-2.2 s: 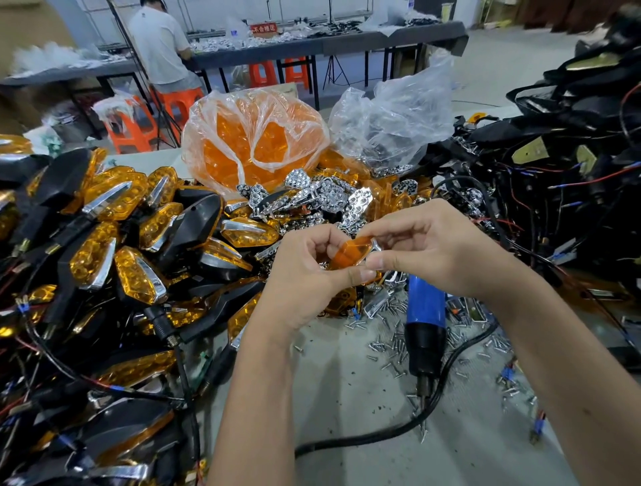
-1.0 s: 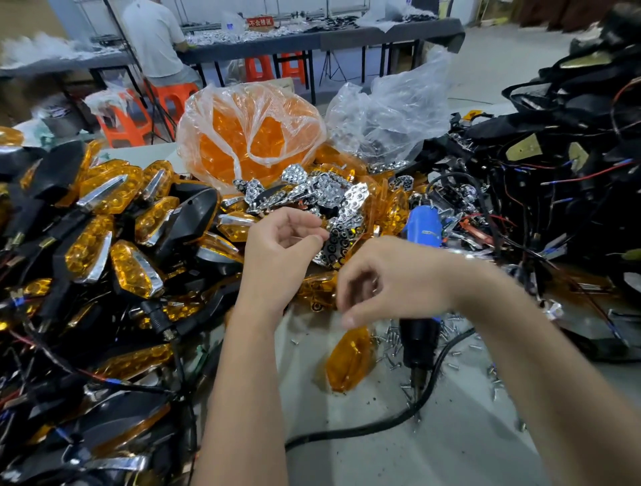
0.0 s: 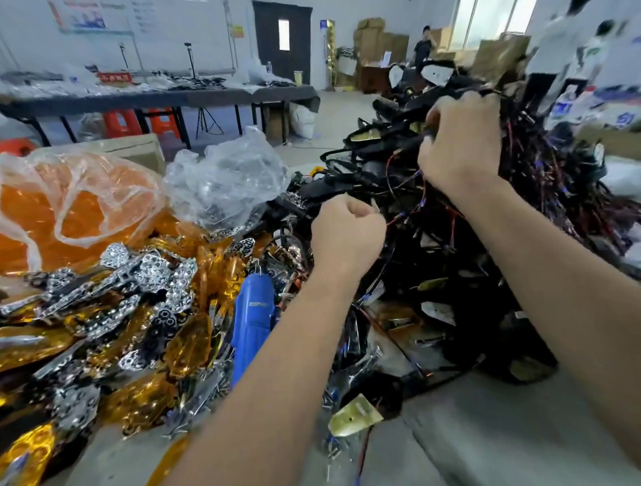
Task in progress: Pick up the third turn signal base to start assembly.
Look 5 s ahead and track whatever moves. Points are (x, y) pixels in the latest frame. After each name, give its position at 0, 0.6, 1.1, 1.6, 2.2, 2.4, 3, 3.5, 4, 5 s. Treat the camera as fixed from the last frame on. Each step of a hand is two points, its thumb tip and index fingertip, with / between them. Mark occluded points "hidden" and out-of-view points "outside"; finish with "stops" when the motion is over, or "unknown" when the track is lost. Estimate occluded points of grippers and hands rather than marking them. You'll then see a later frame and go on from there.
black turn signal base with wired LED board: (456, 105) (377, 182) (248, 266) (102, 333) (127, 335) (126, 337) (154, 340) (147, 340) (137, 333) (139, 334)
left hand: (371, 226)/(375, 219) (361, 190)/(347, 148) (249, 280)/(251, 280) (113, 333)/(124, 324) (146, 341)/(147, 329) (148, 336)/(133, 320) (135, 322)/(172, 319) (137, 331)/(137, 336) (148, 334)/(142, 360) (138, 341)/(142, 362)
right hand: (430, 140)/(434, 122) (372, 190)/(369, 183) (236, 240)/(240, 255) (130, 308)/(115, 309) (136, 316)/(150, 317) (149, 311)/(152, 310) (150, 305)/(156, 309) (136, 305)/(140, 318) (135, 290)/(131, 304) (145, 309)/(149, 319)

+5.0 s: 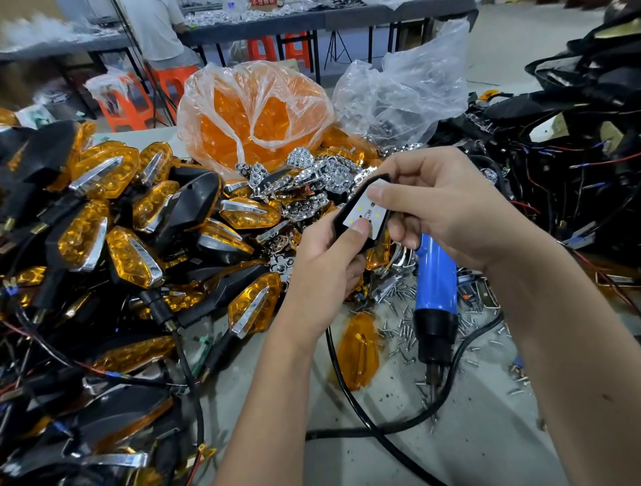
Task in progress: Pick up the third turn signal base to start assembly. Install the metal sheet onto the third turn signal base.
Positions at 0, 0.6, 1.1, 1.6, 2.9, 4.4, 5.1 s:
black turn signal base with wired LED board: (364, 214) (363, 211) (362, 210) (362, 259) (351, 250) (366, 263) (341, 251)
left hand: (366, 220)/(366, 239) (361, 221)/(372, 233) (360, 219)/(368, 232) (363, 248)/(380, 234) (354, 236)/(352, 217) (372, 250)/(376, 237) (334, 226)/(348, 227)
right hand: (370, 195)/(370, 205) (364, 185)/(370, 197) (368, 184)/(366, 193) (355, 231)/(349, 236) (347, 216)/(352, 217) (365, 229)/(370, 233) (336, 182)/(346, 210)

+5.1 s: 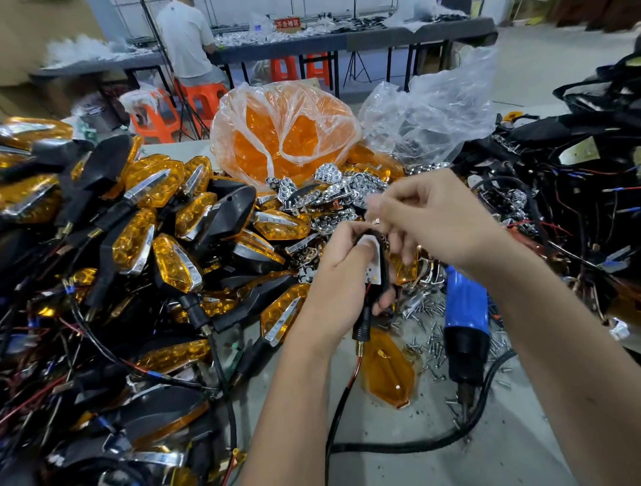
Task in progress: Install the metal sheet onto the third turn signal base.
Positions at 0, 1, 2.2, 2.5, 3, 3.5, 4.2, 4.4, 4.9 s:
black turn signal base with wired LED board: (373, 266) (356, 261) (360, 260) (361, 262) (359, 257) (358, 261) (338, 237) (337, 239) (347, 220)
chrome reflector insert: (375, 212) (380, 197) (358, 250) (358, 252) (355, 246) (353, 252) (335, 229) (335, 231) (345, 214)
left hand: (366, 241)/(380, 243) (351, 249)/(365, 244) (352, 235)/(373, 223) (347, 226)/(380, 226) (344, 231)/(369, 226) (342, 226)/(370, 221) (319, 211)/(345, 217) (328, 218)/(341, 213) (317, 204)/(339, 191)
right hand: (370, 200)/(379, 226) (388, 200)/(398, 167) (359, 251)/(331, 214) (360, 251)/(329, 219) (359, 244)/(328, 208) (355, 249)/(328, 216) (350, 230)/(361, 233) (350, 232)/(359, 237) (360, 217)/(374, 216)

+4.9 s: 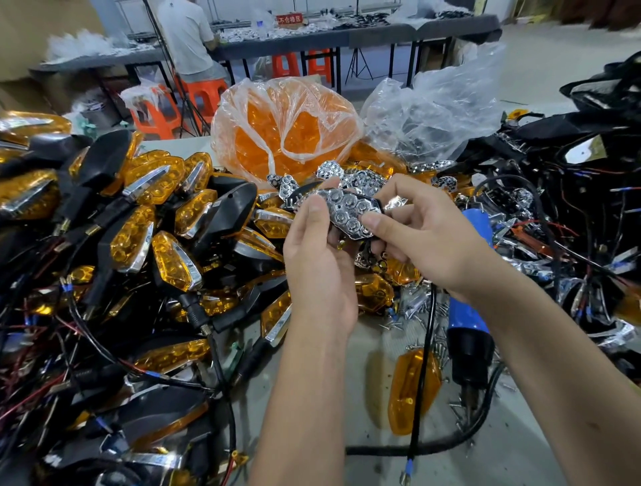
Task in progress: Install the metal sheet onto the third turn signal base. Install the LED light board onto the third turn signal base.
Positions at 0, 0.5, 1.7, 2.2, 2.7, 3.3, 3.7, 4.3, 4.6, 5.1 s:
black turn signal base with wired LED board: (350, 218) (353, 213) (335, 235) (378, 257) (385, 231) (386, 231) (387, 227) (397, 273) (397, 265) (397, 263)
chrome reflector insert: (348, 212) (350, 200) (423, 221) (421, 219) (443, 200) (442, 204) (441, 201) (426, 225) stops
left hand: (320, 201)/(342, 189) (326, 202)/(337, 198) (302, 221)/(347, 222) (346, 214)/(383, 236) (388, 235)/(402, 234) (373, 230)/(396, 236) (374, 227)/(393, 234) (390, 253)/(413, 230) (392, 240)/(414, 206) (394, 240)/(425, 234)
right hand: (364, 215)/(378, 214) (373, 205)/(368, 206) (404, 198)/(427, 211) (370, 217)/(375, 230) (385, 197)/(389, 208) (396, 207)/(385, 211) (396, 203)/(384, 205) (390, 241)/(384, 247) (395, 235)/(389, 227) (398, 236)/(391, 222)

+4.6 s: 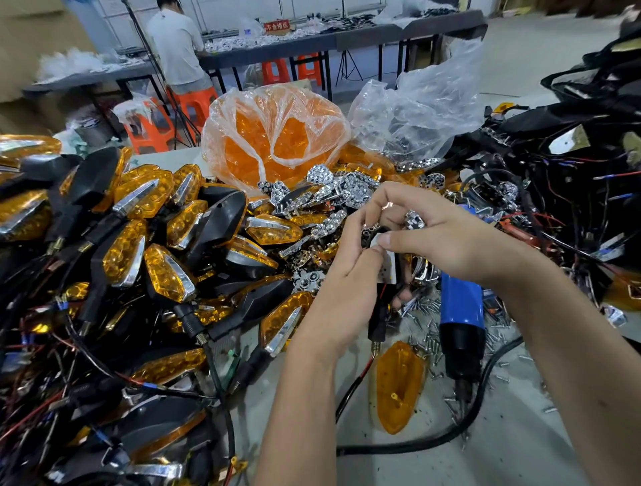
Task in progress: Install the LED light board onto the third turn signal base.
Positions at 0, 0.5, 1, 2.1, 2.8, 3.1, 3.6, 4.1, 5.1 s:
black turn signal base with wired LED board: (386, 265) (386, 263) (378, 257) (341, 246) (332, 259) (327, 257) (325, 258) (325, 253) (329, 226)
chrome reflector insert: (412, 219) (413, 221) (412, 220) (383, 234) (331, 253) (326, 251) (325, 253) (324, 246) (328, 224)
left hand: (379, 241)/(398, 206) (381, 240)/(411, 233) (369, 233)/(399, 220) (330, 235)/(358, 221) (319, 240)/(339, 229) (315, 237)/(338, 231) (326, 227)/(350, 223) (311, 231)/(339, 217) (310, 212)/(326, 188)
right hand: (382, 235)/(375, 228) (385, 236)/(377, 223) (372, 231)/(363, 219) (361, 230)/(367, 221) (339, 262)/(355, 267) (339, 256)/(337, 255) (333, 254)/(306, 219) (338, 247)/(312, 205) (343, 229)/(357, 234)

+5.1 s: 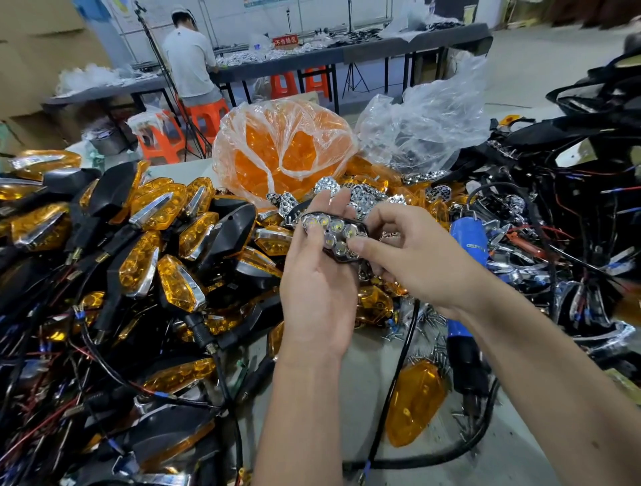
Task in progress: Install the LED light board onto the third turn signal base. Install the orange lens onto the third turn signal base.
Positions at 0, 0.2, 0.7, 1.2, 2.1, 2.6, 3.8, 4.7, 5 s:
orange lens with chrome trim: (416, 402) (416, 402) (416, 402) (416, 402) (416, 402) (402, 384) (337, 259) (371, 285) (371, 285)
black turn signal base with wired LED board: (337, 238) (339, 234) (341, 239) (338, 244) (320, 272) (330, 274) (326, 267) (370, 297) (371, 297)
chrome reflector insert: (335, 236) (337, 232) (339, 237) (336, 243) (315, 263) (326, 265) (311, 253) hidden hidden
left hand: (318, 225)/(334, 202) (322, 227)/(320, 224) (332, 230)/(337, 227) (334, 229)/(338, 232) (306, 241)/(323, 246) (324, 245)/(331, 251) (321, 247)/(333, 248) (378, 264)/(399, 266) (377, 265)/(397, 264)
right hand: (351, 241)/(364, 247) (352, 237)/(371, 242) (355, 242)/(373, 248) (354, 245)/(374, 253) (383, 305)/(399, 317) (408, 365)/(399, 345) (330, 270)/(357, 262) (345, 249)/(343, 254) (352, 245)/(351, 264)

